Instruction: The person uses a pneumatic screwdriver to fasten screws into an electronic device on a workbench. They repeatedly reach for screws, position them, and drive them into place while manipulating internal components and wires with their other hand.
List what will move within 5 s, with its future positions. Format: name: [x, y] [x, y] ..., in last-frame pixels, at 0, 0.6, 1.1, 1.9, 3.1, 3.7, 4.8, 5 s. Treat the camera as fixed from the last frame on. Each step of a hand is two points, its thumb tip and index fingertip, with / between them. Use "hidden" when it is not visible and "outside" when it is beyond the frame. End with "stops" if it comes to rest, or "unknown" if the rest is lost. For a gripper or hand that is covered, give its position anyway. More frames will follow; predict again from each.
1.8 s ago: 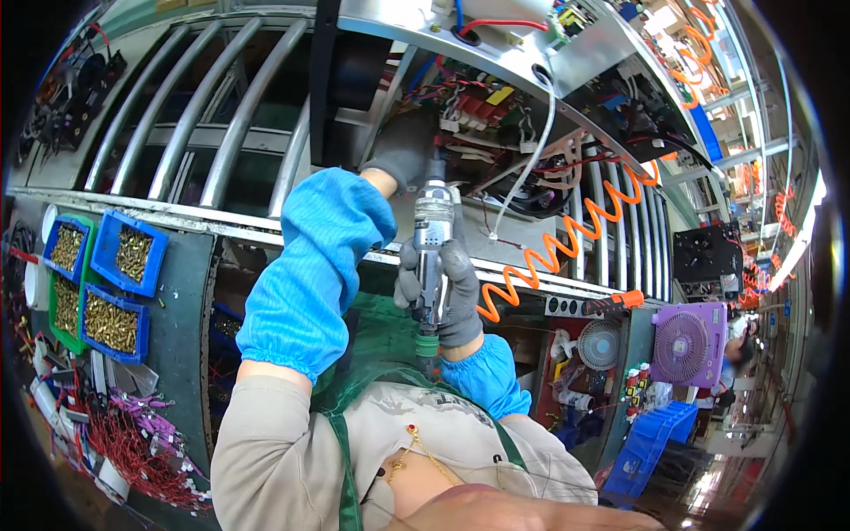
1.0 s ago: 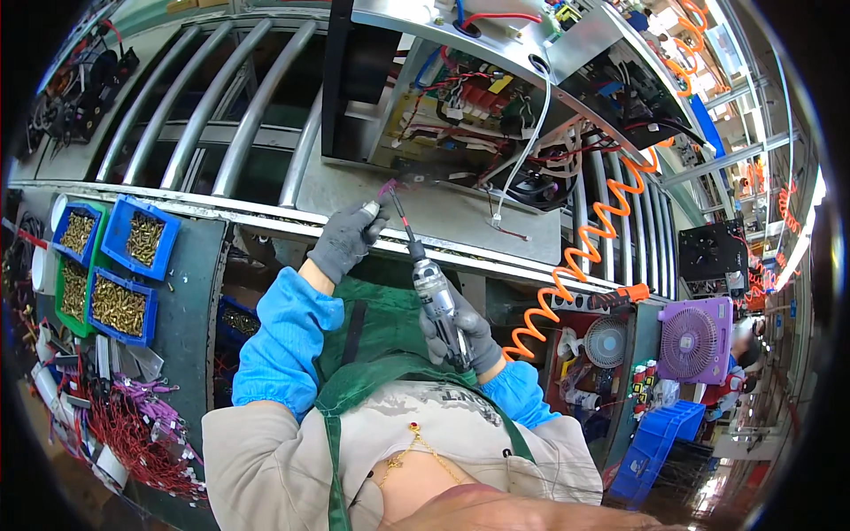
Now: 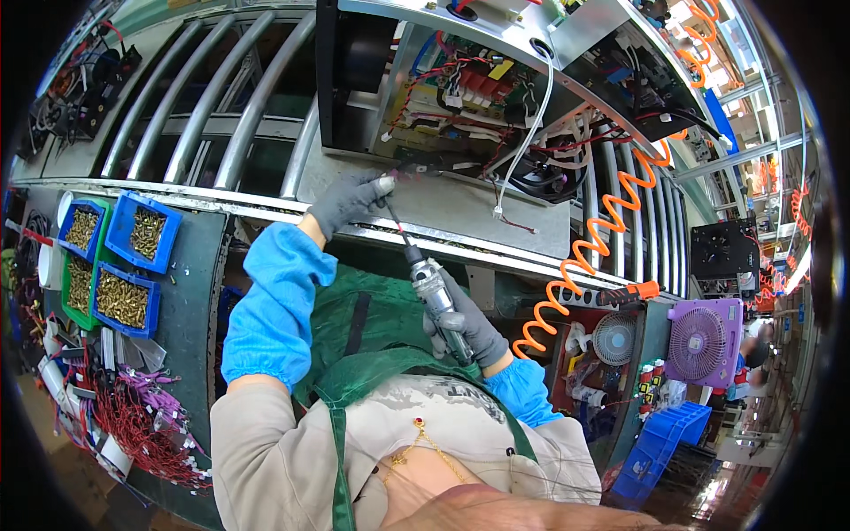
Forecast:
silver pneumatic screwdriver: [433, 292] [430, 285] [436, 285] [455, 270] [444, 262] [435, 242] [427, 229] [421, 227]
left hand: [392, 181]/[389, 195] [384, 180]/[386, 193] [390, 182]/[396, 193] [421, 208]/[411, 208] [397, 168]/[394, 159] [402, 145]/[398, 139] [407, 125]/[401, 118] [406, 125]/[401, 118]
right hand: [447, 324]/[430, 268] [436, 317]/[430, 261] [447, 317]/[431, 265] [470, 302]/[453, 253] [457, 289]/[440, 241] [440, 261]/[437, 217] [426, 240]/[430, 198] [419, 239]/[428, 198]

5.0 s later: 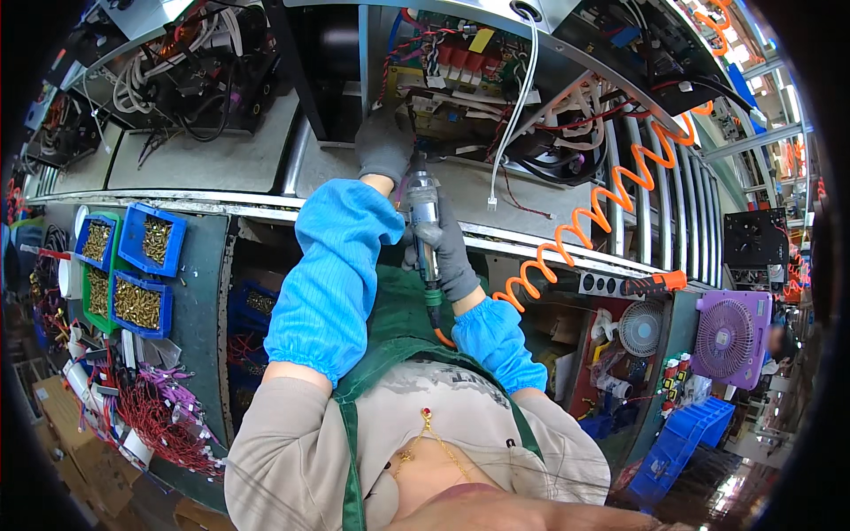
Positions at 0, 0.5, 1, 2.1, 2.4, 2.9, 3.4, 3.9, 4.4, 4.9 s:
silver pneumatic screwdriver: [424, 216] [426, 215] [414, 221] [411, 216] [433, 243] [460, 272] [454, 273] [455, 280] [468, 275] [488, 281]
left hand: [403, 109]/[398, 102] [403, 112]/[394, 110] [406, 104]/[397, 101] [401, 113]/[397, 111] [396, 150]/[397, 148] [416, 164]/[417, 164] [410, 166]/[412, 174] [412, 168]/[410, 181] [417, 154]/[404, 157] [413, 157]/[403, 155]
right hand: [419, 229]/[432, 184] [439, 223]/[414, 201] [416, 217]/[427, 175] [400, 212]/[422, 174] [435, 270]/[445, 208] [465, 308]/[467, 246] [456, 311]/[460, 247] [461, 319]/[458, 253] [475, 313]/[470, 249] [497, 314]/[493, 256]

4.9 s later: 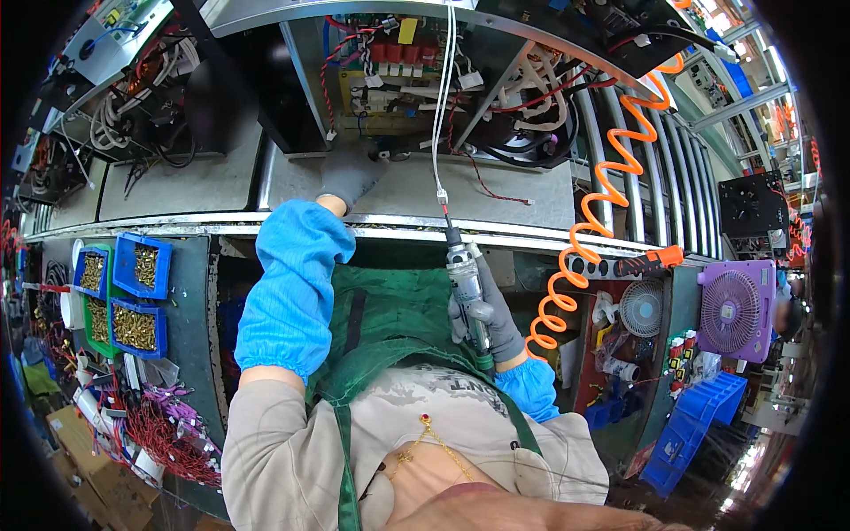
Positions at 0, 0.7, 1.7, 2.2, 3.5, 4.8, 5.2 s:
silver pneumatic screwdriver: [465, 276] [530, 289] [680, 208] [685, 203] [675, 228] [646, 248] [641, 245]
left hand: [381, 158]/[373, 158] [446, 191]/[454, 193] [642, 69]/[633, 65] [634, 52]/[632, 55] [611, 70]/[627, 74] [595, 71]/[609, 71] [600, 76]/[612, 80]
right hand: [473, 310]/[471, 250] [538, 334]/[538, 259] [684, 253]/[683, 162] [691, 249]/[683, 160] [667, 285]/[677, 190] [637, 307]/[647, 214] [634, 298]/[645, 211]

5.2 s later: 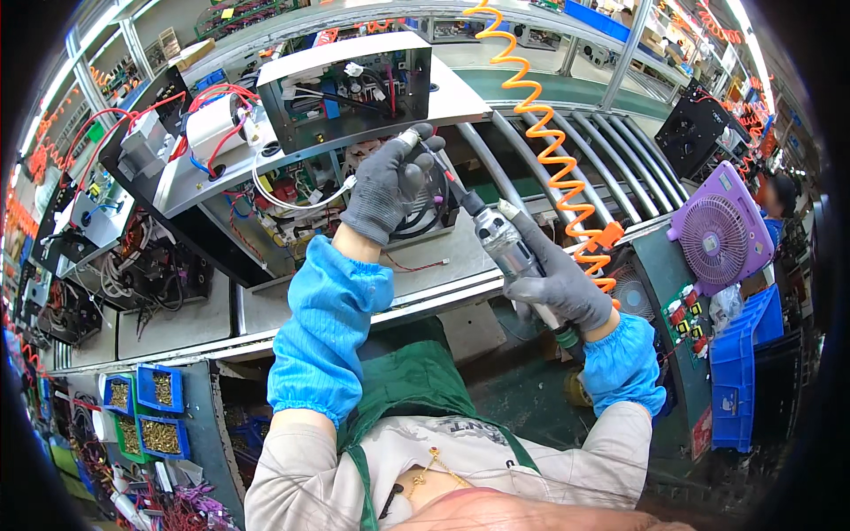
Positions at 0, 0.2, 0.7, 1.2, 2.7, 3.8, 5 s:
silver pneumatic screwdriver: [505, 244] [503, 239] [534, 164] [533, 159] [496, 168] [481, 266] [543, 264]
left hand: [406, 135]/[425, 129] [407, 127]/[424, 120] [418, 107]/[425, 112] [419, 95]/[409, 81] [377, 183]/[388, 184] [390, 154]/[413, 166] [425, 110]/[410, 76]
right hand: [513, 292]/[505, 214] [523, 284]/[506, 206] [548, 208]/[521, 137] [537, 196]/[513, 134] [466, 188]/[460, 124] [488, 331]/[483, 238] [553, 312]/[530, 264]

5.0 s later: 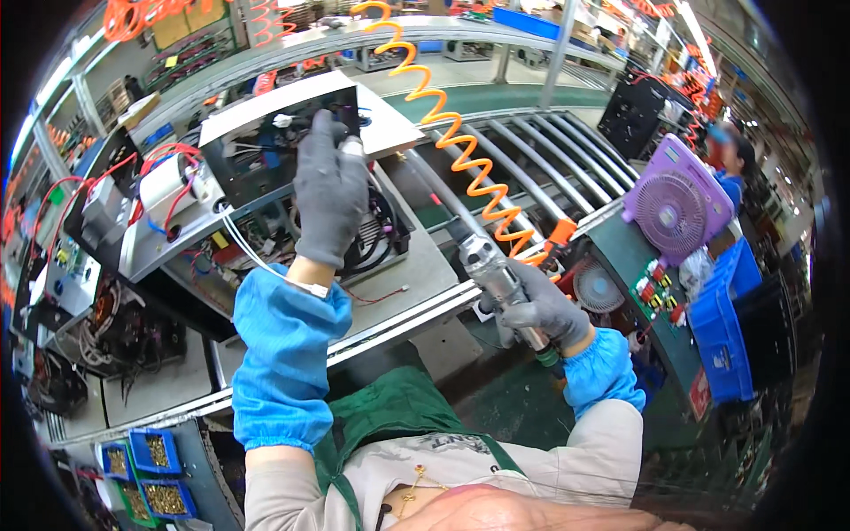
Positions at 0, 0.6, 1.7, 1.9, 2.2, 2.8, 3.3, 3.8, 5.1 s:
silver pneumatic screwdriver: [493, 275] [486, 263] [465, 247] [458, 247] [445, 246] [426, 226] [424, 211] [417, 208] [465, 346]
left hand: [354, 148]/[336, 117] [331, 119]/[322, 117] [352, 142]/[353, 135] [341, 150]/[344, 143] [341, 154]/[335, 155] [340, 156]/[336, 163] [349, 157]/[337, 168] [361, 173]/[339, 170] [309, 340]/[312, 340]
right hand: [511, 318]/[481, 276] [502, 312]/[479, 275] [484, 289]/[458, 217] [482, 292]/[454, 211] [467, 287]/[445, 209] [436, 240]/[421, 190] [424, 248]/[413, 185] [413, 210]/[397, 167] [486, 361]/[472, 338]

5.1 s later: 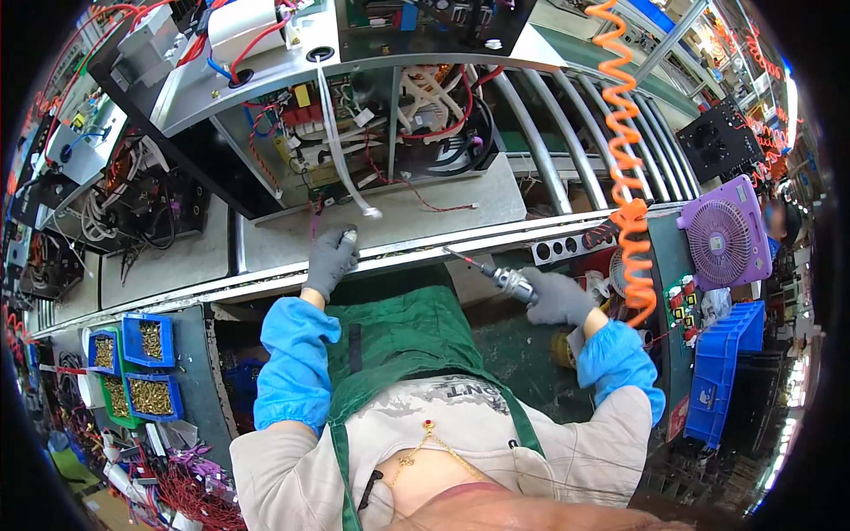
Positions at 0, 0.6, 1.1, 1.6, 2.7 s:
silver pneumatic screwdriver: [518, 285] [528, 267] [525, 252] [512, 258] hidden
left hand: [354, 233]/[356, 233] [359, 240]/[360, 235] [360, 243]/[362, 232] [361, 239]/[361, 229] [305, 167]/[303, 160]
right hand: [535, 309]/[527, 280] [549, 283]/[538, 263] [530, 256]/[542, 260] [511, 244]/[518, 241] [350, 184]/[357, 199]

